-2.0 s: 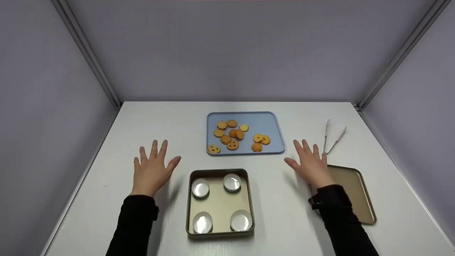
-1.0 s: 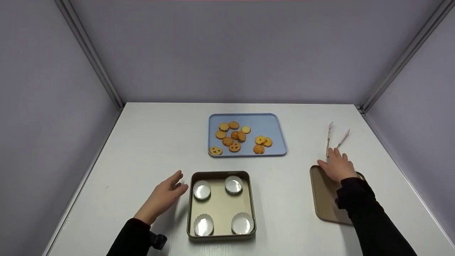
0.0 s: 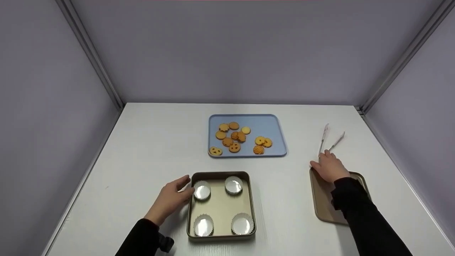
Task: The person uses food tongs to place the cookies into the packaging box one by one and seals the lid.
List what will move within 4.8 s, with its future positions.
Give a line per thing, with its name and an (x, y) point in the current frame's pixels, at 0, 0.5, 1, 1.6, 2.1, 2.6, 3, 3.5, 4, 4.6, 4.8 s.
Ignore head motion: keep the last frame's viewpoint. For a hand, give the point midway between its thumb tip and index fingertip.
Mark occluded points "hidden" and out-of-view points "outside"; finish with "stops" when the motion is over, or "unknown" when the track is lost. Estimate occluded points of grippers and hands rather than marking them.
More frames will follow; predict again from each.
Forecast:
pink food tongs: (328, 143) (320, 146) (314, 148) (312, 146) (309, 143) (307, 130) (290, 132) (274, 146) (272, 151) stops
gold square tin lid: (342, 196) (342, 196) (342, 196) (342, 196) (352, 201) stops
right hand: (315, 159) (306, 162) (311, 155) (311, 146) (312, 148) (309, 136) (289, 135) (276, 150) (275, 160) stops

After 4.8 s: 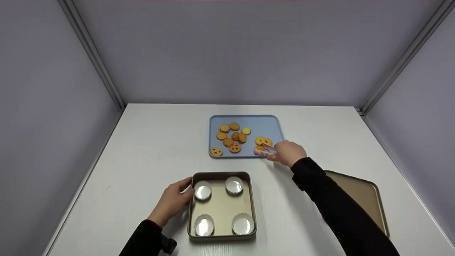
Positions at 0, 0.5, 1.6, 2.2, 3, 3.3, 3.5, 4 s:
pink food tongs: (269, 150) (270, 150) (254, 176) (246, 181) (245, 181) (246, 181) (248, 178) (259, 153)
ridged golden-brown cookie: (259, 149) (260, 148) (236, 176) (233, 183) (233, 186) stops
right hand: (273, 159) (272, 156) (258, 179) (254, 185) (253, 186) (254, 184) (254, 181) (262, 157)

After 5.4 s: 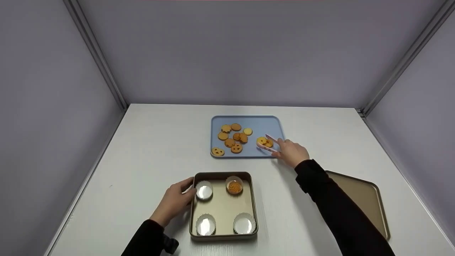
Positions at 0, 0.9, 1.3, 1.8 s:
pink food tongs: (272, 145) (271, 144) (267, 143) (258, 143)
yellow ring cookie: (262, 141) (261, 142) (257, 140) (245, 138)
right hand: (275, 148) (274, 148) (271, 147) (262, 147)

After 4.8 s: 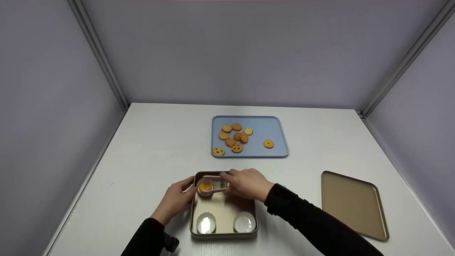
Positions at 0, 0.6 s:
pink food tongs: (217, 184) (235, 168)
right hand: (224, 185) (240, 169)

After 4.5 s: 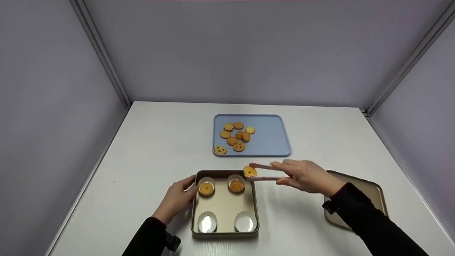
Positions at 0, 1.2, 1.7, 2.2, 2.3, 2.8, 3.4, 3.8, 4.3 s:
pink food tongs: (268, 173) (260, 213) (256, 212) (250, 208) (249, 208) (249, 207) (255, 186) (259, 168) (266, 143)
yellow ring cookie: (250, 172) (245, 218) (244, 218) (241, 212) stops
fluted silver foil cup: (245, 221) (245, 221) (245, 221) (242, 213) stops
right hand: (273, 176) (269, 214) (264, 212) (261, 208) (260, 207) (260, 206) (262, 188) (264, 169) (270, 147)

